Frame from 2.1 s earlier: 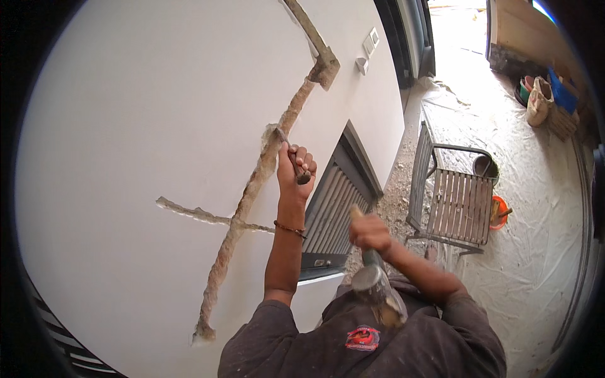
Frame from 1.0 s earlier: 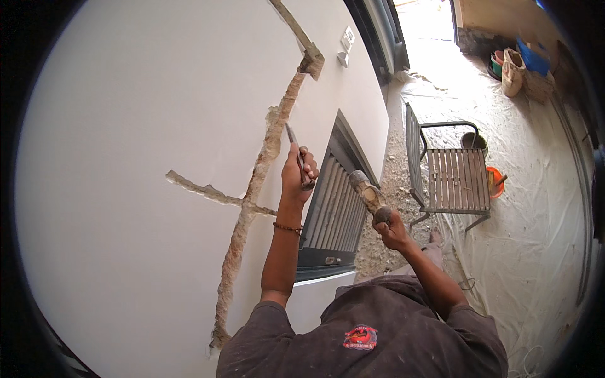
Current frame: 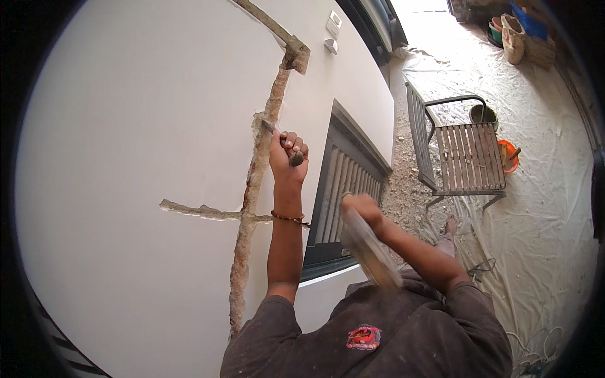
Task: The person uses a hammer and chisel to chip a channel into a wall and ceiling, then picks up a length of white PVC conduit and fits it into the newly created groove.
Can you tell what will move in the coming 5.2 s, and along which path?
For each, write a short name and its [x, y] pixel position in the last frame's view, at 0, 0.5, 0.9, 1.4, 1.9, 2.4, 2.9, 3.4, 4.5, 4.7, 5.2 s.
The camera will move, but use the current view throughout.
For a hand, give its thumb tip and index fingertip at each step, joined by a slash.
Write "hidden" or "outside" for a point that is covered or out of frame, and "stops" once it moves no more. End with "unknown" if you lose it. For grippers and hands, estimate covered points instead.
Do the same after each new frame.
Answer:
steel chisel: [284, 142] [283, 134] [288, 159] [291, 140] [283, 143] [281, 148] [288, 166] [283, 154] [276, 153] [276, 150] [305, 122]
ball-peen hammer with wooden handle: [364, 238] [340, 184] [382, 194] [390, 225] [336, 187] [345, 194] [357, 198] [411, 264] [349, 267] [355, 235] [436, 187]
left hand: [275, 130]/[282, 137] [273, 121]/[284, 127] [276, 147]/[288, 151] [280, 130]/[289, 133] [274, 133]/[282, 138] [274, 136]/[281, 142] [279, 151]/[287, 160] [272, 141]/[280, 147] [270, 139]/[274, 147] [271, 137]/[276, 145] [296, 117]/[311, 117]
right hand: [342, 238]/[348, 216] [341, 199]/[351, 197] [378, 218]/[373, 213] [355, 216]/[360, 206] [342, 214]/[350, 199] [348, 210]/[356, 208] [360, 216]/[366, 207] [362, 251]/[364, 230] [346, 288]/[343, 248] [346, 253]/[353, 230] [443, 200]/[444, 211]

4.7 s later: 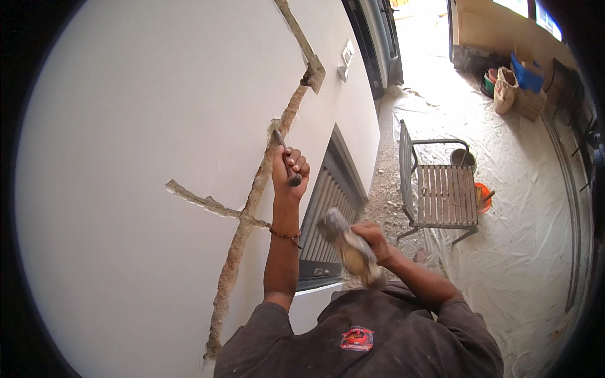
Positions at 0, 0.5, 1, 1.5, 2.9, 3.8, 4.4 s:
steel chisel: [285, 158] [316, 138] [329, 102] [271, 257] [274, 288] [293, 176] [291, 168]
ball-peen hammer with wooden handle: [355, 248] [424, 214] [455, 174] [443, 177] [430, 198] [479, 107] [484, 120]
left hand: [282, 145]/[287, 153] [308, 132]/[323, 134] [321, 94]/[330, 96] [263, 248]/[273, 248] [258, 289]/[264, 283] [273, 177]/[283, 174] [273, 170]/[284, 169]
right hand: [348, 263]/[352, 243] [432, 225]/[428, 237] [465, 171]/[452, 189] [450, 167]/[442, 188] [439, 197]/[434, 208] [498, 115]/[459, 114] [486, 160]/[437, 147]

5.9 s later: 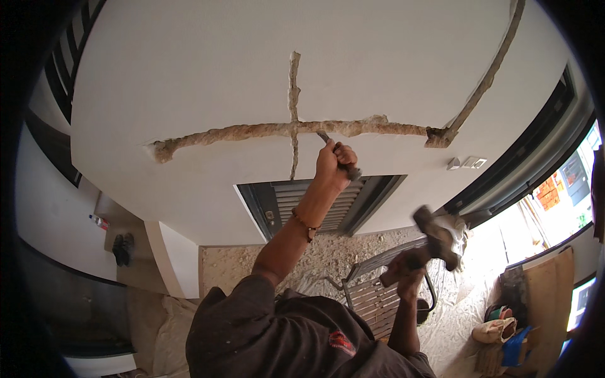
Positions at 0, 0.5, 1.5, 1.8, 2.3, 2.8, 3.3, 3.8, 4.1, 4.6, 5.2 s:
steel chisel: [337, 154] [345, 142] [334, 159] [340, 142] [334, 145] [325, 152] [330, 137] [319, 159] [324, 158] [325, 136] [318, 151]
ball-peen hammer with wooden handle: [419, 256] [402, 209] [418, 261] [463, 285] [434, 274] [410, 230] [419, 205] [387, 222] [416, 231] [379, 191] [378, 205]
left hand: [331, 140]/[338, 147] [342, 127]/[342, 137] [329, 143]/[333, 149] [333, 127]/[335, 134] [327, 132]/[334, 139] [317, 139]/[324, 145] [325, 123]/[324, 130] [315, 148]/[327, 155] [314, 143]/[323, 147] [313, 128]/[321, 135] [307, 140]/[317, 150]
right hand: [423, 275]/[399, 259] [395, 218]/[388, 225] [418, 277]/[399, 260] [463, 319]/[443, 266] [434, 296]/[407, 254] [414, 248]/[397, 235] [407, 212]/[398, 211] [391, 232]/[383, 239] [422, 245]/[402, 244] [384, 202]/[374, 220] [383, 215]/[372, 229]

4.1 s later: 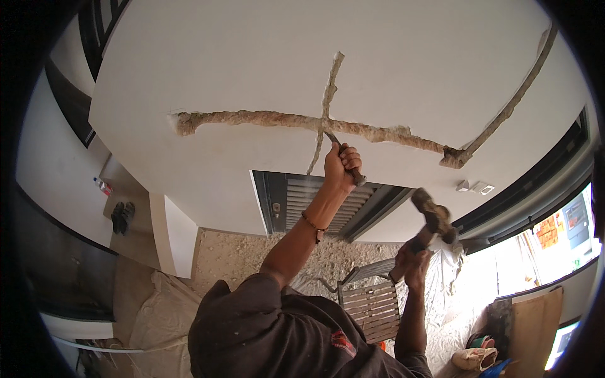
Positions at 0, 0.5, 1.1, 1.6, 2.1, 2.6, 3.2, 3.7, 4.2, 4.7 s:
steel chisel: [344, 157] [348, 136] [340, 149] [338, 150] [347, 144] [341, 144] [333, 145] [294, 160] [380, 178] hidden
ball-peen hammer with wooden handle: [422, 239] [393, 196] [388, 211] [431, 241] [394, 201] [380, 211] [389, 225] [357, 257] [352, 300] [333, 343]
left hand: [336, 141]/[345, 146] [337, 127]/[344, 134] [330, 137]/[339, 149] [327, 136]/[337, 141] [333, 130]/[342, 137] [333, 132]/[338, 141] [324, 134]/[331, 142] [294, 144]/[300, 159] [380, 166]/[382, 178] [243, 330]/[242, 330]
right hand: [426, 253]/[406, 250] [396, 207]/[383, 224] [391, 221]/[378, 233] [438, 259]/[416, 241] [403, 211]/[386, 219] [384, 212]/[374, 223] [393, 235]/[376, 235] [360, 261]/[354, 274] [360, 298]/[345, 311] [335, 333]/[336, 339]

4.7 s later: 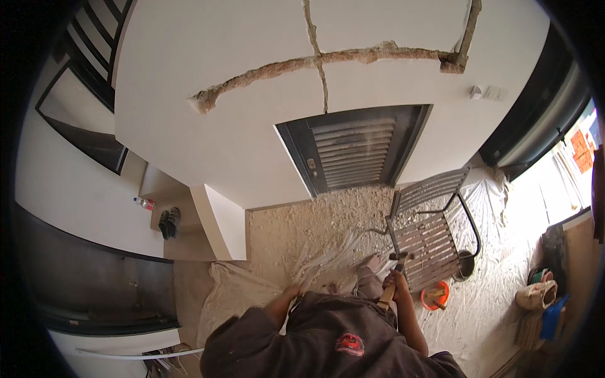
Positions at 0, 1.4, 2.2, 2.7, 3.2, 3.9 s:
steel chisel: hidden [309, 286] [201, 217] [99, 159] [323, 135] [323, 91]
ball-peen hammer with wooden handle: [392, 282] hidden [390, 315] [380, 288] [358, 232] [343, 211]
left hand: [302, 289]/[301, 290] [311, 287]/[314, 286] [194, 219]/[205, 215] [91, 177]/[99, 136] [334, 152]/[340, 148] [336, 108]/[323, 100]
right hand: [392, 270]/[394, 276] [389, 350]/[392, 350] [380, 321]/[381, 323] [376, 289]/[376, 292] [356, 235]/[356, 234] [330, 206]/[333, 203]

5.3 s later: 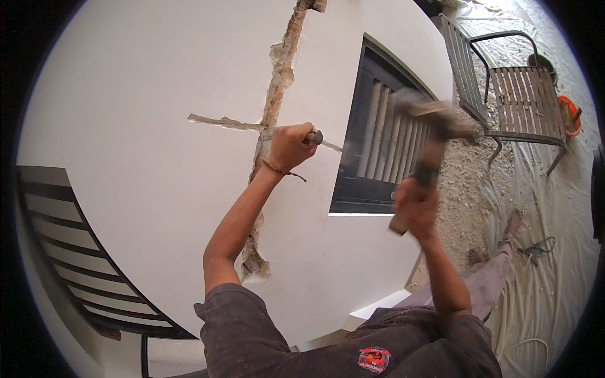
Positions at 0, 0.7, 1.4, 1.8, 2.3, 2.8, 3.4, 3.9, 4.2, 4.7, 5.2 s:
steel chisel: [294, 136] [302, 148] [294, 143] [296, 146] [292, 143] [294, 141] [287, 149] [284, 145] [287, 143] [245, 123] [296, 130]
ball-peen hammer with wooden handle: [426, 168] [436, 179] [470, 171] [475, 174] [362, 191] [360, 191] [374, 189] [365, 184] [522, 206] [456, 179] [494, 164]
left hand: [314, 135]/[307, 138] [324, 146]/[317, 153] [323, 135]/[309, 147] [322, 142]/[312, 150] [317, 144]/[313, 144] [315, 143]/[311, 142] [304, 146]/[300, 149] [306, 138]/[300, 140] [309, 138]/[301, 139] [264, 118]/[266, 133] [324, 114]/[309, 133]
right hand: [405, 188]/[410, 176] [422, 186]/[425, 189] [456, 180]/[454, 185] [462, 186]/[459, 190] [354, 201]/[358, 201] [364, 200]/[365, 185] [369, 201]/[371, 194] [361, 193]/[364, 184] [491, 191]/[468, 160] [442, 188]/[442, 194] [489, 173]/[482, 182]

